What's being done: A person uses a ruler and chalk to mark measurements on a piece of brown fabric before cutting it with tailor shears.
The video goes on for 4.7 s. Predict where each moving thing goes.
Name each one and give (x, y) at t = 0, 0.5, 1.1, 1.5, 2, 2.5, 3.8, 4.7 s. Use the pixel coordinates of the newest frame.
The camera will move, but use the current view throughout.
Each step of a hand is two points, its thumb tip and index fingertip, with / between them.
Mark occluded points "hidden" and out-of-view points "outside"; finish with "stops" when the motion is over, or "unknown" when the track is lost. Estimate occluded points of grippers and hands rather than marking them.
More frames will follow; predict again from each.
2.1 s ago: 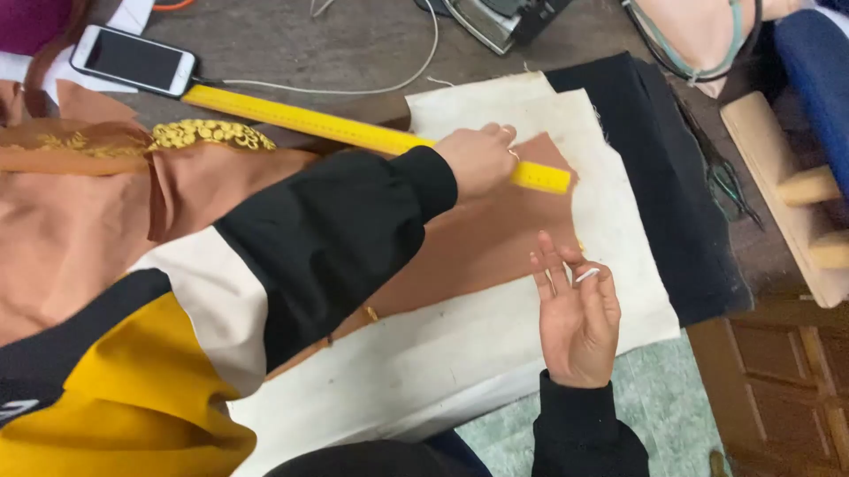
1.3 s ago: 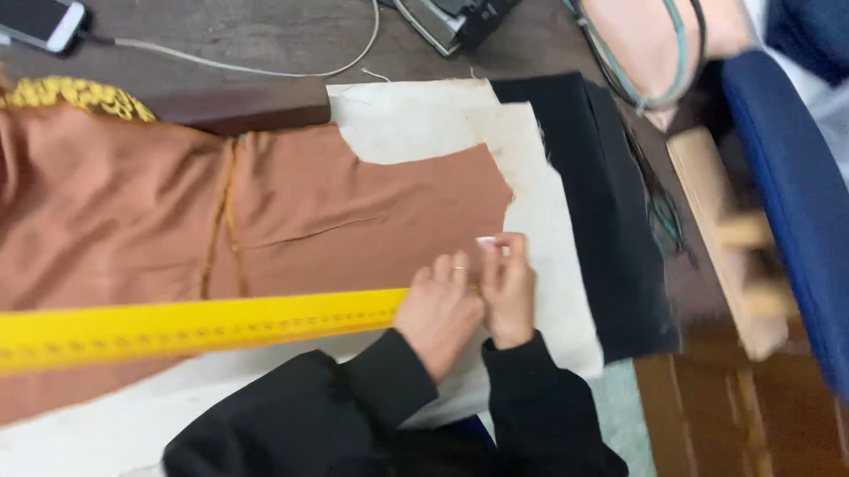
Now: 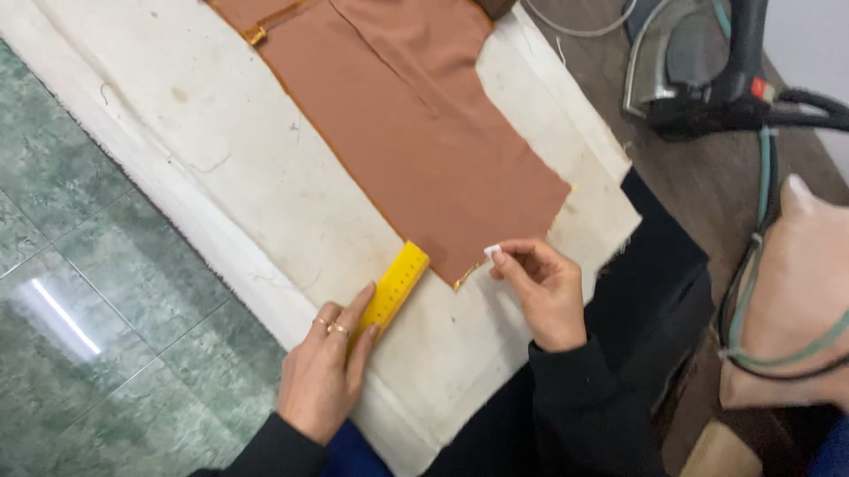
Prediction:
long yellow ruler: (389, 294) (429, 296) (428, 301) (423, 299) (428, 302) (427, 303) (414, 295) (410, 288)
small white tailor's chalk: (492, 252) (489, 257) (487, 261) (487, 263) (484, 264) (473, 267) (470, 256) (457, 254)
left hand: (375, 333)/(367, 284) (409, 334)/(403, 293) (410, 337)/(405, 295) (402, 331)/(399, 295) (404, 335)/(404, 300) (407, 336)/(405, 300) (391, 324)/(392, 289) (388, 319)/(388, 285)
right hand: (496, 254)/(495, 251) (493, 264)/(494, 251) (491, 267)/(492, 257) (490, 268)/(491, 260) (488, 269)/(487, 261) (478, 268)/(474, 265) (476, 258)/(475, 255) (462, 255)/(460, 252)

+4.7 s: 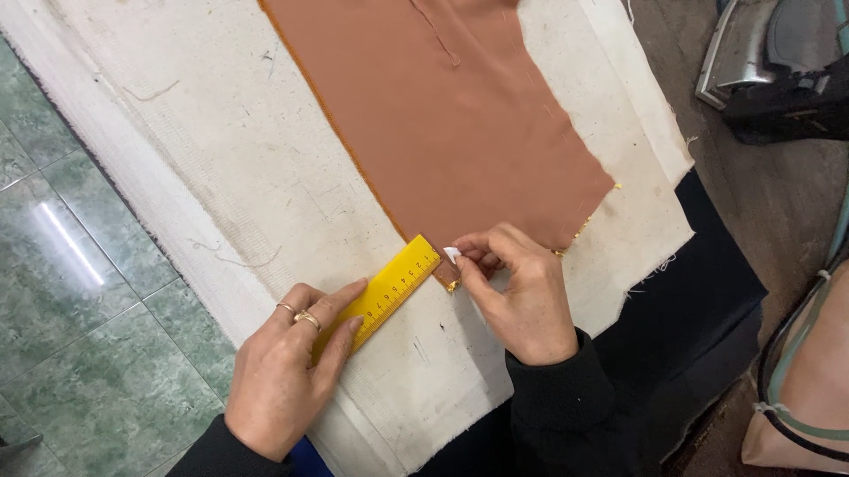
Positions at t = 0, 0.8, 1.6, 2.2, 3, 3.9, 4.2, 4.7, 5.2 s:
long yellow ruler: (387, 288) (365, 265) (367, 265) (365, 259) (344, 233) (342, 233) (335, 228) (318, 204) (321, 203)
small white tailor's chalk: (452, 253) (468, 267) (434, 232) (431, 234) (418, 202) (407, 200) (422, 217) (404, 175) (393, 174)
left hand: (353, 323)/(360, 280) (329, 304)/(336, 261) (327, 294)/(338, 255) (329, 289)/(338, 252) (303, 259)/(315, 224) (301, 256)/(316, 224) (291, 246)/(308, 217) (274, 222)/(291, 195) (276, 223)/(291, 194)
right hand: (460, 256)/(458, 251) (478, 269)/(471, 266) (446, 236)/(442, 230) (428, 239)/(442, 245) (431, 206)/(424, 200) (420, 205)/(413, 199) (431, 221)/(433, 226) (419, 182)/(410, 174) (406, 180)/(399, 170)

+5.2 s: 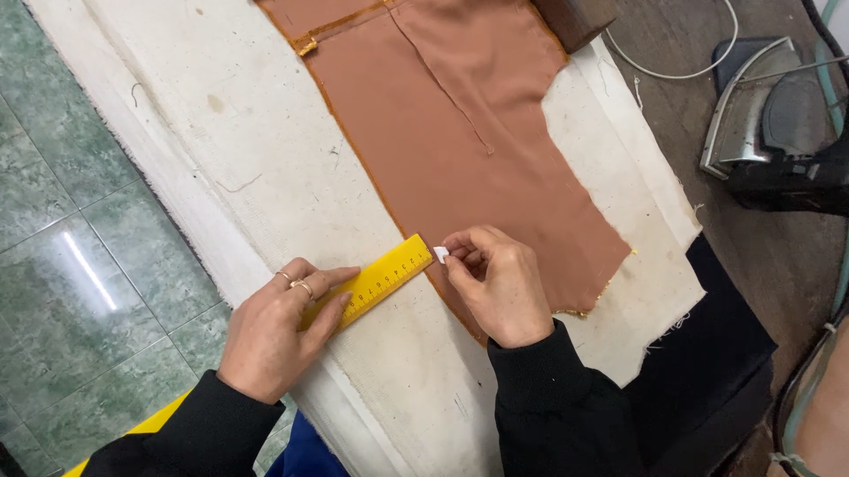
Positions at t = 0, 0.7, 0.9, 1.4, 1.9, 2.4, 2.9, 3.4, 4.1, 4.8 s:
long yellow ruler: (378, 278) (355, 251) (363, 258) (362, 256) (363, 252) (345, 221) (347, 220) (347, 222) (336, 188) (342, 178)
small white tailor's chalk: (440, 253) (462, 266) (449, 238) (425, 229) (435, 244) (424, 199) (415, 195) (406, 194) (457, 195) (417, 155)
left hand: (341, 298)/(353, 271) (318, 274)/(329, 245) (330, 275)/(338, 250) (329, 275)/(338, 248) (329, 269)/(338, 246) (312, 239)/(319, 216) (315, 237)/(323, 213) (313, 237)/(323, 216) (296, 207)/(291, 195) (301, 193)/(307, 177)
right hand: (452, 258)/(446, 250) (472, 268)/(467, 267) (461, 242)/(455, 237) (436, 233)/(432, 228) (448, 247)/(442, 246) (433, 208)/(431, 196) (426, 203)/(418, 191) (416, 201)/(411, 192) (465, 201)/(462, 190) (421, 155)/(422, 160)

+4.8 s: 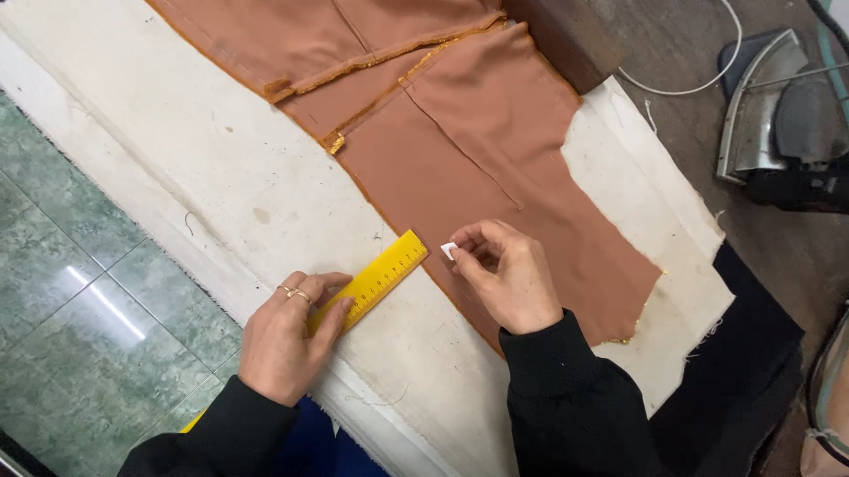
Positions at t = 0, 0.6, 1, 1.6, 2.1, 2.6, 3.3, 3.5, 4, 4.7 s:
long yellow ruler: (379, 277) (379, 278) (371, 274) (358, 257) (359, 256) (335, 235) (339, 235) (337, 236) (300, 202) (318, 212)
small white tailor's chalk: (448, 249) (433, 247) (447, 263) (422, 230) (411, 226) (432, 223) (397, 202) (390, 203) (415, 203) (384, 182)
left hand: (345, 302)/(346, 282) (344, 302)/(346, 284) (336, 295)/(337, 277) (322, 277)/(324, 262) (324, 279)/(324, 263) (305, 255)/(304, 240) (304, 254)/(304, 241) (305, 255)/(303, 242) (266, 224)/(266, 207) (281, 233)/(284, 215)
right hand: (452, 249)/(454, 252) (440, 248)/(438, 246) (456, 266)/(453, 264) (430, 230)/(429, 229) (421, 227)/(418, 229) (441, 227)/(439, 219) (409, 207)/(404, 197) (400, 208)/(395, 198) (424, 207)/(421, 197) (394, 183)/(391, 175)

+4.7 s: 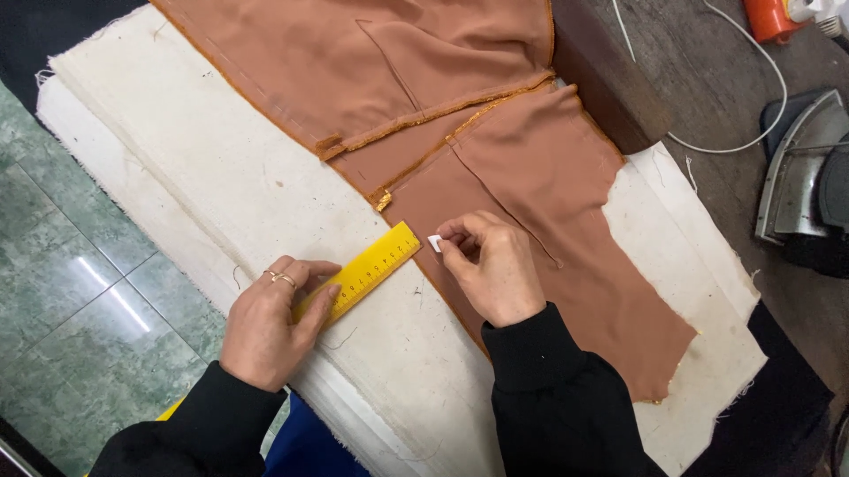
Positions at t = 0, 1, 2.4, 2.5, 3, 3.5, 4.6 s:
long yellow ruler: (369, 269) (347, 241) (331, 219) (334, 219) (334, 219) (334, 221) (284, 214)
small white tailor's chalk: (435, 242) (432, 209) (420, 188) (418, 188) (400, 189) (394, 189) (435, 238)
left hand: (333, 290)/(337, 272) (310, 258)/(314, 243) (293, 238)/(297, 222) (296, 235)/(300, 222) (296, 238)/(301, 223) (297, 239)/(302, 225) (245, 239)/(252, 215)
right hand: (445, 244)/(442, 235) (444, 211)/(439, 205) (429, 190)/(425, 184) (426, 191)/(422, 186) (409, 193)/(405, 185) (404, 194)/(402, 185) (441, 237)/(445, 241)

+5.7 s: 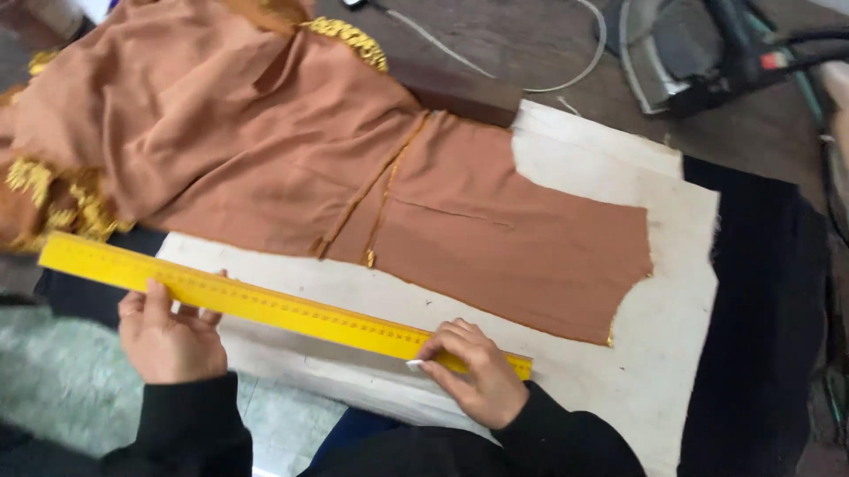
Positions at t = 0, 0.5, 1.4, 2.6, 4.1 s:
long yellow ruler: (279, 311) (321, 243) (399, 310) (421, 318) (423, 312)
small white tailor's chalk: (415, 364) (397, 344) (681, 313) (615, 330) (599, 331)
left hand: (155, 284)/(151, 291) (252, 180)/(254, 190) (377, 307)/(380, 297) (399, 313)/(386, 300) (403, 305)/(398, 300)
right hand: (419, 363)/(423, 362) (402, 346)/(405, 342) (689, 316)/(690, 316) (619, 338)/(614, 330) (604, 333)/(597, 330)

